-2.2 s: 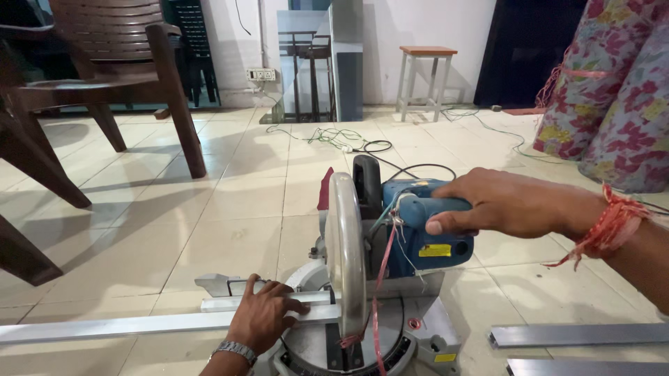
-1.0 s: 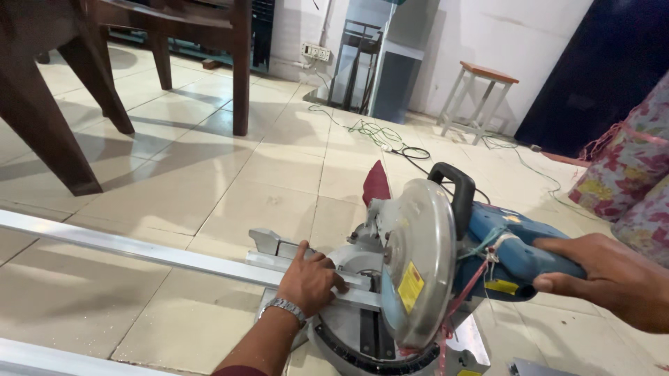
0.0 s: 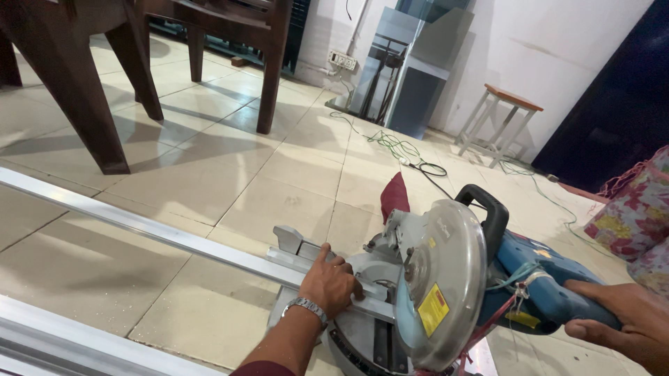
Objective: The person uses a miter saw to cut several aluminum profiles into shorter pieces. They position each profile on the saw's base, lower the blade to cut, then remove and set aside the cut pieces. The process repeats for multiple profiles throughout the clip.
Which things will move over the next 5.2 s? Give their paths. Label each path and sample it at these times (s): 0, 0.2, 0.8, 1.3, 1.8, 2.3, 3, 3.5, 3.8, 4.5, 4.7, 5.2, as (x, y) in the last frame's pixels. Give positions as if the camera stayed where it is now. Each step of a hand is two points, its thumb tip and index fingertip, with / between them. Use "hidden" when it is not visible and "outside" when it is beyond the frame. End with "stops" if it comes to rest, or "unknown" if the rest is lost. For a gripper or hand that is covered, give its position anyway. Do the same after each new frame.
blue and silver miter saw: (465, 287) (467, 287) (452, 290) (453, 293) (450, 292) (450, 294) (456, 294) (460, 291) (463, 292) (463, 292) (463, 292) (468, 265)
long aluminum profile: (178, 238) (178, 238) (207, 244) (221, 247) (221, 246) (224, 248) (197, 242) (172, 238) (182, 240) (183, 241) (182, 241) (194, 243)
right hand: (561, 321)/(567, 315) (557, 320)/(562, 311) (551, 320)/(559, 298) (548, 325)/(552, 299) (553, 338)/(570, 337) (550, 346)/(568, 339) (551, 329)/(567, 326) (550, 333)/(564, 326) (556, 338)/(565, 325) (555, 338)/(563, 324) (556, 335)/(562, 319) (582, 270)/(575, 244)

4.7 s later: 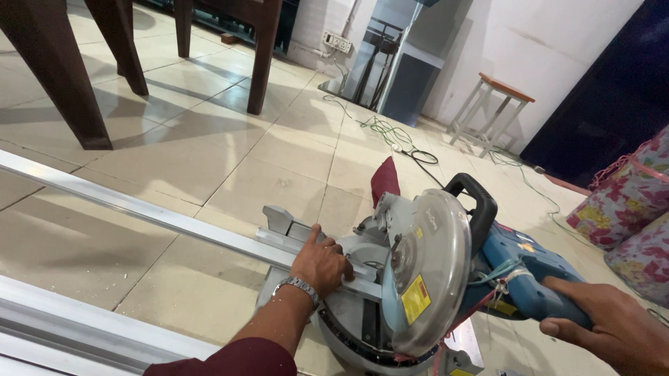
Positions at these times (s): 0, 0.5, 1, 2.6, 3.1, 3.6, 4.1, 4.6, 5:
blue and silver miter saw: (451, 276) (458, 249) (468, 216) (471, 192) stops
long aluminum profile: (167, 218) (180, 221) (195, 223) (196, 224) (208, 288) (229, 327) (270, 314) (254, 315) (251, 314)
left hand: (342, 276)/(346, 283) (338, 283)/(347, 281) (343, 287)/(350, 283) (349, 305)/(352, 289) outside/(355, 362) outside/(316, 362) (277, 341)/(295, 304) (258, 338)/(264, 311) (246, 311)/(249, 304)
right hand: (539, 316)/(544, 302) (568, 253)/(562, 229) (585, 152)/(596, 148) outside unknown

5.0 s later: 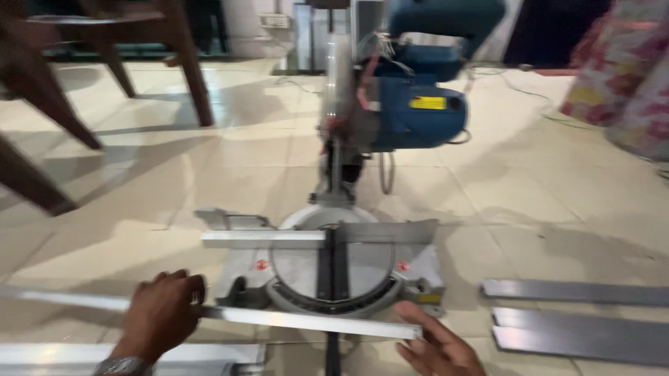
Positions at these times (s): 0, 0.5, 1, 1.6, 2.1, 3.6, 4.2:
long aluminum profile: (193, 310) (203, 310) (204, 308) (208, 299) (206, 297) (200, 301) (154, 312)
left hand: (196, 309)/(198, 302) (209, 311)/(208, 305) (243, 326)/(247, 297) (251, 324)/(256, 292) (259, 305)/(263, 289) (261, 297)/(255, 290) (126, 286)/(130, 289)
right hand: (416, 343)/(408, 310) (410, 341)/(406, 306) (403, 348)/(396, 320) (401, 345)/(408, 303) (407, 341)/(406, 311) (408, 346)/(405, 353) outside/(393, 352)

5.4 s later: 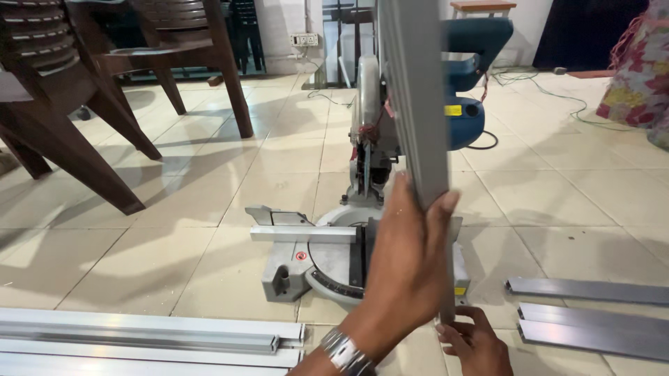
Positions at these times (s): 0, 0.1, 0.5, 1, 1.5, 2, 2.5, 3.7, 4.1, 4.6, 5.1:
long aluminum profile: (423, 146) (470, 137) (574, 94) (407, 286) (325, 275) (308, 279) (292, 276) (278, 273) (278, 271) (239, 263) (237, 251)
left hand: (450, 191)/(431, 195) (488, 168)/(465, 179) (620, 115)/(542, 131) (370, 304)/(345, 287) (267, 278)/(259, 261) (244, 280)/(239, 267) (263, 274)/(271, 261) (303, 281)/(311, 263) (302, 281)/(311, 265) (290, 269)/(301, 260) (320, 236)/(326, 230)
right hand: (439, 325)/(451, 312) (435, 328)/(448, 308) (505, 291)/(483, 289) (645, 281)/(589, 262) (539, 292)/(549, 283) (519, 303)/(535, 296) (493, 314)/(513, 298) (452, 314)/(456, 301) (449, 313)/(455, 299) (422, 303)/(416, 281) (402, 297)/(399, 268)

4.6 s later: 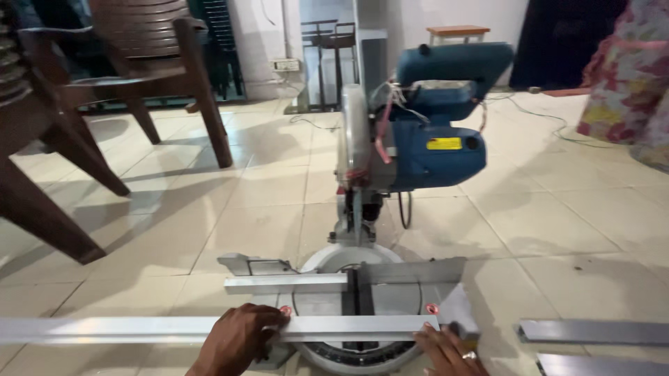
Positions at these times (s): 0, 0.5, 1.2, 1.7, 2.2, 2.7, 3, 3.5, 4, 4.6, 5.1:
long aluminum profile: (209, 329) (206, 313) (216, 313) (214, 313) (185, 308) (169, 303) (174, 300) (169, 297) (171, 299) (180, 300) (170, 299)
short aluminum offcut: (286, 283) (285, 283) (271, 283) stops
left hand: (271, 333)/(285, 319) (306, 291)/(312, 281) (302, 277)/(309, 279) (306, 322)/(316, 308) (266, 307)/(278, 297) (262, 303)/(272, 295) (257, 301)/(267, 293) (253, 299)/(264, 292) (279, 299)/(291, 292) (267, 299)/(277, 293) (263, 301)/(275, 278)
right hand: (427, 358)/(419, 333) (403, 354)/(398, 319) (396, 358)/(396, 319) (402, 348)/(392, 316) (369, 308)/(353, 295) (360, 308)/(345, 294) (352, 306)/(340, 295) (344, 304)/(337, 292) (345, 303)/(359, 277) (346, 304)/(359, 284) (345, 304)/(357, 283)

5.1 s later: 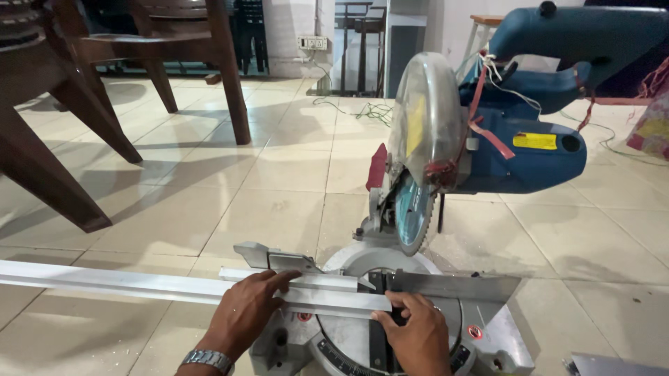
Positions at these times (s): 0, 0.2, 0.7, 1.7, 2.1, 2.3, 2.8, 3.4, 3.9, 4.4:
long aluminum profile: (178, 288) (179, 289) (179, 289) (175, 289) (170, 289) (169, 290) (173, 290) (170, 288) (192, 289) (181, 290)
left hand: (282, 301)/(298, 275) (282, 299)/(296, 280) (283, 301)/(297, 278) (284, 304)/(297, 278) (283, 300)/(297, 279) (284, 301)/(298, 280) (284, 303)/(300, 283) (285, 296)/(299, 279) (311, 306)/(323, 286) (305, 302)/(321, 288)
right hand: (375, 315)/(390, 292) (375, 315)/(390, 291) (372, 317)/(395, 288) (404, 307)/(406, 307) (401, 332)/(408, 307) (399, 342)/(404, 318) (389, 336)/(398, 314) (373, 314)/(376, 293) (378, 317)/(379, 293) (583, 22)/(588, 10)

